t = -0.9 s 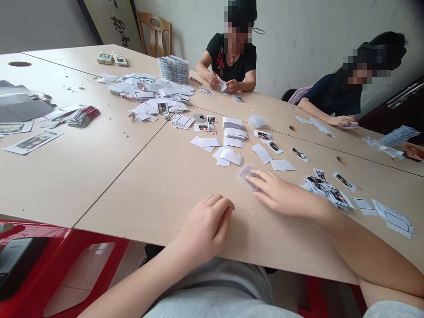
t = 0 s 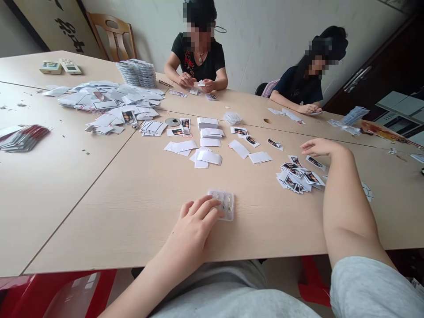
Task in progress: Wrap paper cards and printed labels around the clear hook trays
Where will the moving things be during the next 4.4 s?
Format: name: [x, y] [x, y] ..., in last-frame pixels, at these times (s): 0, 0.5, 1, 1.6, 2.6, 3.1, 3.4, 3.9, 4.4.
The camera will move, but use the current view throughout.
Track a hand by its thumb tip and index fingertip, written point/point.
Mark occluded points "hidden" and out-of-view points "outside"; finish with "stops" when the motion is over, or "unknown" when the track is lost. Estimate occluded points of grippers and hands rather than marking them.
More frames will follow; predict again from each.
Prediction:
black printed label: [251, 140] [251, 140] [251, 140] [250, 138] [213, 210] [221, 210] stops
white backing paper: hidden hidden hidden hidden [214, 192] [208, 199] [207, 197] [209, 198] [205, 198]
left hand: [199, 228]/[224, 220] [200, 222]/[222, 211] [198, 222]/[223, 211] [198, 226]/[225, 211] [211, 220]/[218, 206] [216, 219]/[207, 207] [212, 219]/[204, 204] [213, 218]/[205, 202] [210, 216]/[201, 201]

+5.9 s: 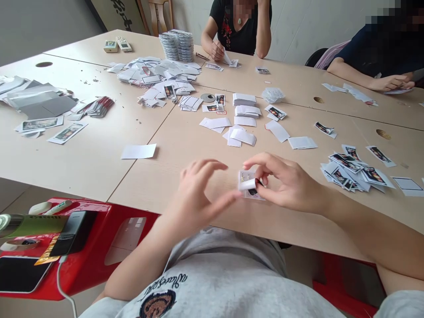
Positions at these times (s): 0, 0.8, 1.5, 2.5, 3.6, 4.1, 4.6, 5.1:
clear plastic hook tray: [251, 185] [251, 185] [251, 185] [252, 172] [265, 163] stops
black printed label: [249, 185] [260, 191] [258, 182] [267, 179] [265, 159] [267, 154] stops
left hand: [239, 193]/[229, 171] [244, 200]/[249, 202] [245, 189]/[249, 188] [250, 183]/[244, 164] [261, 155]/[256, 161] [265, 151]/[258, 155] [263, 152]/[257, 150] [263, 152]/[253, 153]
right hand: [259, 183]/[244, 170] [274, 189]/[272, 190] [269, 184]/[271, 183] [269, 172]/[270, 176] [270, 159]/[273, 164] [276, 158]/[272, 162] [275, 158]/[277, 167] [276, 157]/[279, 169]

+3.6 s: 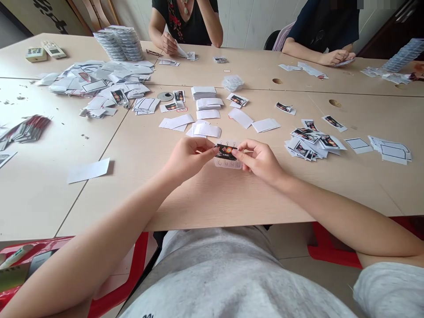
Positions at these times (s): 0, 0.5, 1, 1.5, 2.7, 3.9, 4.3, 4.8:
left hand: [221, 149]/[218, 156] [220, 145]/[216, 151] [222, 146]/[218, 145] [222, 146]/[215, 149] [222, 145]/[216, 152] stops
right hand: [232, 151]/[238, 155] [235, 150]/[235, 153] [234, 150]/[241, 157] [236, 148]/[244, 159] [238, 146]/[248, 159] stops

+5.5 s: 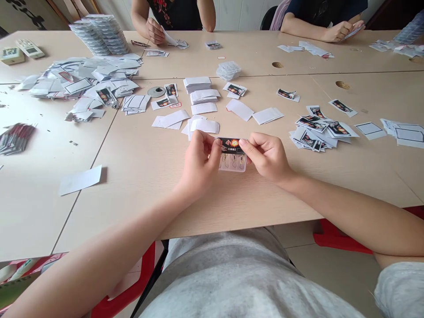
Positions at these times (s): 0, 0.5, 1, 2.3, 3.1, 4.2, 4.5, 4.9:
clear plastic hook tray: [233, 156] [231, 164] [233, 158] [234, 157] [229, 159] [234, 168] stops
black printed label: [231, 146] [229, 154] [233, 148] [234, 147] [229, 150] [234, 158] stops
left hand: [221, 142]/[213, 147] [240, 148]/[231, 156] [219, 133]/[233, 151] [223, 154]/[224, 161] [221, 154]/[220, 151] [233, 168]/[234, 167] stops
right hand: [240, 142]/[258, 158] [240, 151]/[258, 165] [248, 147]/[264, 163] [242, 155]/[259, 157] [237, 167]/[253, 159] [235, 182]/[253, 173] stops

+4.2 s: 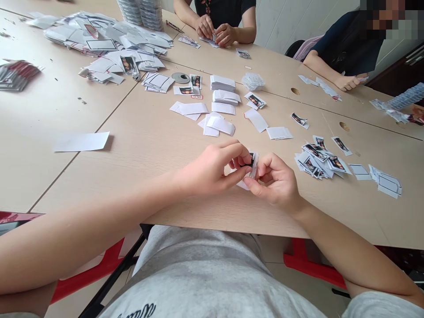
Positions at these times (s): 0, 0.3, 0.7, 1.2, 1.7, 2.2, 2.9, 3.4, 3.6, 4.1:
black printed label: [250, 161] [250, 161] [251, 161] [251, 161] [252, 164] [251, 161] [248, 160] [250, 161] [250, 161] [246, 154]
left hand: [248, 170]/[248, 169] [244, 171]/[249, 170] [247, 173]/[248, 172] [243, 172]/[248, 174] [243, 174]/[246, 177] [242, 170]/[244, 173] [246, 171]/[241, 171] [248, 169]/[244, 174] [247, 167]/[245, 174] [243, 159]/[241, 165]
right hand: [245, 183]/[263, 180] [245, 183]/[263, 180] [244, 185]/[264, 180] [244, 187]/[263, 180] [249, 178]/[271, 182] [253, 175]/[266, 170] [251, 174]/[260, 170] [251, 176]/[253, 176] [254, 174]/[255, 175] [257, 166]/[257, 166]

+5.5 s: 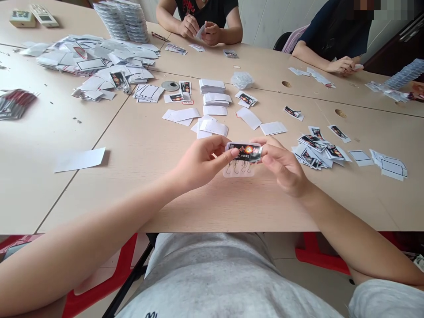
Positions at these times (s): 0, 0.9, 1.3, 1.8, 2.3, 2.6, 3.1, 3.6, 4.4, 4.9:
clear plastic hook tray: [238, 163] [238, 158] [238, 159] [245, 161] [245, 163] [246, 163] [248, 163] [247, 174] [244, 174] [241, 170]
black printed label: [244, 152] [244, 151] [244, 151] [248, 151] [248, 152] [249, 153] [249, 151] [252, 163] [250, 167] [246, 162]
left hand: [243, 153]/[235, 158] [235, 149]/[225, 161] [236, 147]/[227, 159] [243, 147]/[228, 161] [244, 149]/[230, 162] [243, 151]/[230, 163] [243, 146]/[230, 162] [248, 157]/[241, 169] [250, 164]/[246, 169] [243, 157]/[242, 165]
right hand: [262, 159]/[251, 165] [250, 155]/[246, 167] [254, 156]/[248, 169] [260, 152]/[266, 169] [260, 152]/[273, 171] [259, 152]/[273, 172] [268, 151]/[280, 173] [245, 161]/[246, 171] [251, 149]/[253, 179] [240, 175]/[237, 170]

